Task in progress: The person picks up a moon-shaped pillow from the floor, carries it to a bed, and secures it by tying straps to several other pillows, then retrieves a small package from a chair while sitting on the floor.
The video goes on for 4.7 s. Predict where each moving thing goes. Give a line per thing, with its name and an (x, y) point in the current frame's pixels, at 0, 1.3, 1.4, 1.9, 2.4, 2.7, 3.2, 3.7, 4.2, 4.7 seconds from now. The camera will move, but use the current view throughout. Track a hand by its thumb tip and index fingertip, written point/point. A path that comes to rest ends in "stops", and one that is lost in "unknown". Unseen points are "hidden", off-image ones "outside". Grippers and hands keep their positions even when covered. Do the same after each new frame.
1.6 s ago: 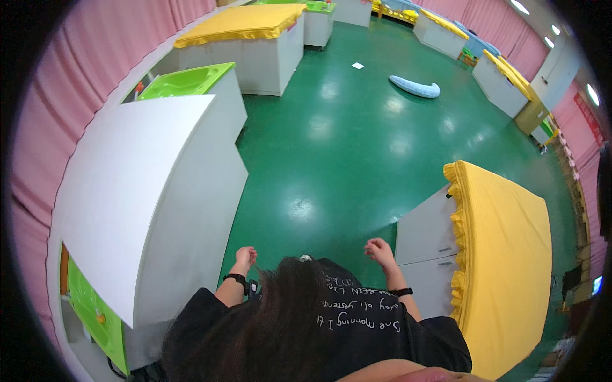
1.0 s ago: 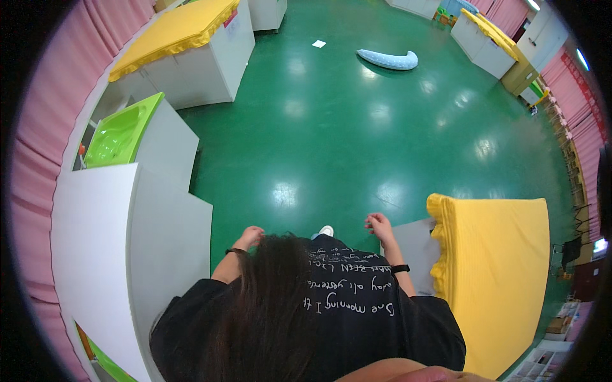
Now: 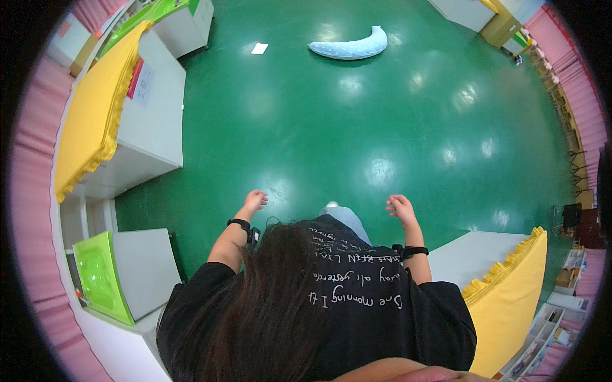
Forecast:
light blue polka-dot moon pillow: (356, 50) (356, 50) (356, 50) (356, 50) (356, 50) (368, 48) (365, 35) (371, 2) outside outside
left hand: (263, 194)/(265, 193) (299, 48)/(301, 50) (302, 42)/(304, 44) (308, 29)/(309, 32) (307, 26)/(307, 29) (299, 37)/(299, 40) (306, 36)/(306, 38) (294, 17)/(295, 20) outside outside
right hand: (393, 198)/(391, 197) (403, 39)/(402, 41) (399, 36)/(398, 39) (390, 31)/(390, 34) (381, 56)/(382, 58) (369, 56)/(369, 63) (366, 43)/(366, 45) (383, 5)/(383, 5) outside outside

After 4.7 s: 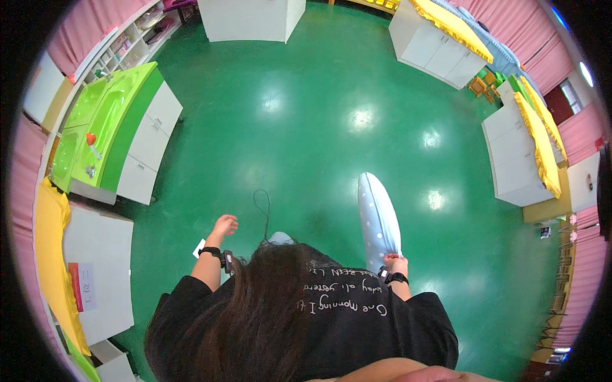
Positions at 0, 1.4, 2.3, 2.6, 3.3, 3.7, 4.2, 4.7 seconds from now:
light blue polka-dot moon pillow: (382, 244) (377, 33) (367, 4) outside outside outside outside outside
left hand: (232, 220)/(235, 219) (331, 27)/(331, 36) (337, 7)/(336, 18) (339, 0)/(340, 10) outside outside outside outside
right hand: (398, 251)/(396, 254) (386, 32)/(384, 33) outside outside outside outside outside outside

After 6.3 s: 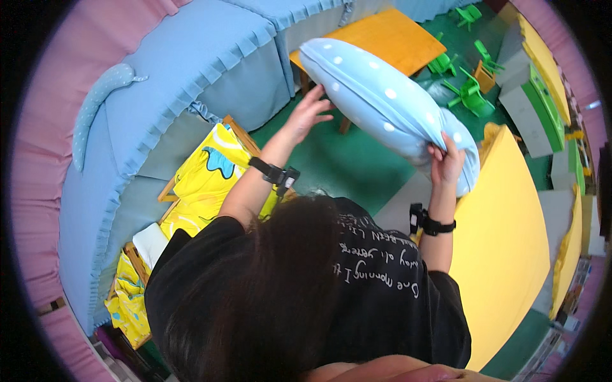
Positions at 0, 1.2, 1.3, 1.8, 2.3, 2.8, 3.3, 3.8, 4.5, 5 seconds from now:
light blue polka-dot moon pillow: (421, 119) outside (251, 8) (253, 13) (253, 11) (223, 0) (212, 10) stops
light blue polka-dot moon pillow: (93, 100) (93, 100) (93, 100) (93, 100) (93, 100) (93, 100) (93, 100) (93, 100) (124, 94) (93, 101)
left hand: (327, 103)/(324, 86) (204, 44)/(201, 42) (205, 54)/(202, 57) (193, 58)/(194, 70) (201, 56)/(197, 64) (212, 50)/(209, 57) (175, 53)/(180, 54) (148, 85)/(149, 87) (155, 79)/(153, 86) (151, 53)/(152, 57)
right hand: (448, 140)/(447, 137) (270, 4)/(274, 5) (260, 20)/(265, 23) outside outside outside (231, 2)/outside outside outside outside

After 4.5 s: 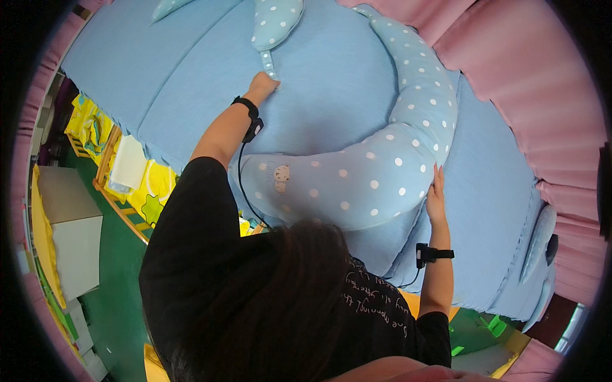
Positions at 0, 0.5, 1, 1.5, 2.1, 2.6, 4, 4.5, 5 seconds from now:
light blue polka-dot moon pillow: (277, 11) outside (268, 29) (301, 57) (323, 79) (330, 96) (339, 126) (343, 130) (345, 130)
left hand: (279, 83)/(270, 85) (297, 79)/(292, 84) (376, 239)/(360, 238) (383, 269)/(383, 265) (346, 234)/(353, 213) (360, 247)/(360, 233) (346, 224)/(338, 225) (342, 225)/(340, 220) (345, 229)/(337, 222)
right hand: (431, 185)/(434, 164) (428, 197)/(434, 178) (411, 208)/(415, 189) (375, 219)/(366, 215) (391, 206)/(374, 209) (371, 238)/(363, 231) (362, 245)/(362, 238) (353, 227)/(358, 221) (352, 222)/(356, 211)

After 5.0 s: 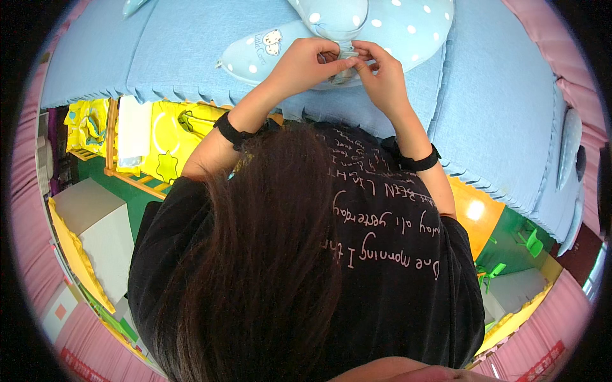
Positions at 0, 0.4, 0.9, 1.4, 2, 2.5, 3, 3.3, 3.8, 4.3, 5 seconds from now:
left hand: (347, 66)/(336, 64) (347, 64)/(334, 62) (344, 81)/(331, 79) (349, 80)/(340, 90) (347, 71)/(346, 74) (356, 72)/(357, 72) (358, 69)/(354, 74) (355, 71)/(352, 76) (352, 70)/(347, 76) (349, 69)/(345, 72) (356, 80)/(352, 82)
right hand: (354, 60)/(355, 47) (353, 60)/(353, 49) (351, 67)/(350, 62) (349, 85)/(343, 86) (357, 79)/(351, 88) (368, 76)/(366, 73) (373, 69)/(363, 66) (363, 76)/(361, 71) (361, 76)/(363, 71) (356, 79)/(358, 68) (363, 82)/(364, 71)

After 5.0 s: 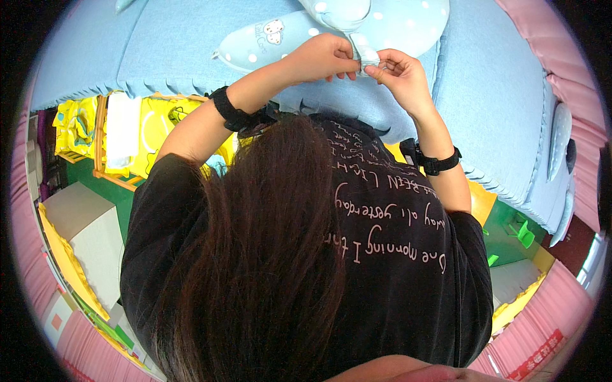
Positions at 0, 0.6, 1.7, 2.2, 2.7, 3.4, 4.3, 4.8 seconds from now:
light blue polka-dot moon pillow: (337, 8) (336, 7) (340, 8) (339, 7) (339, 9) (339, 11) (337, 9) outside
left hand: (360, 69)/(356, 72) (363, 59)/(358, 67) (368, 54)/(363, 64) (368, 55)/(360, 63) (367, 55)/(354, 65) (359, 65)/(345, 69) (352, 35)/(353, 55) (352, 36)/(346, 61)
right hand: (367, 71)/(367, 60) (374, 63)/(367, 56) (373, 63)/(362, 53) (370, 64)/(361, 53) (368, 65)/(358, 55) (364, 44)/(357, 47) (362, 51)/(369, 49) (357, 51)/(362, 45)

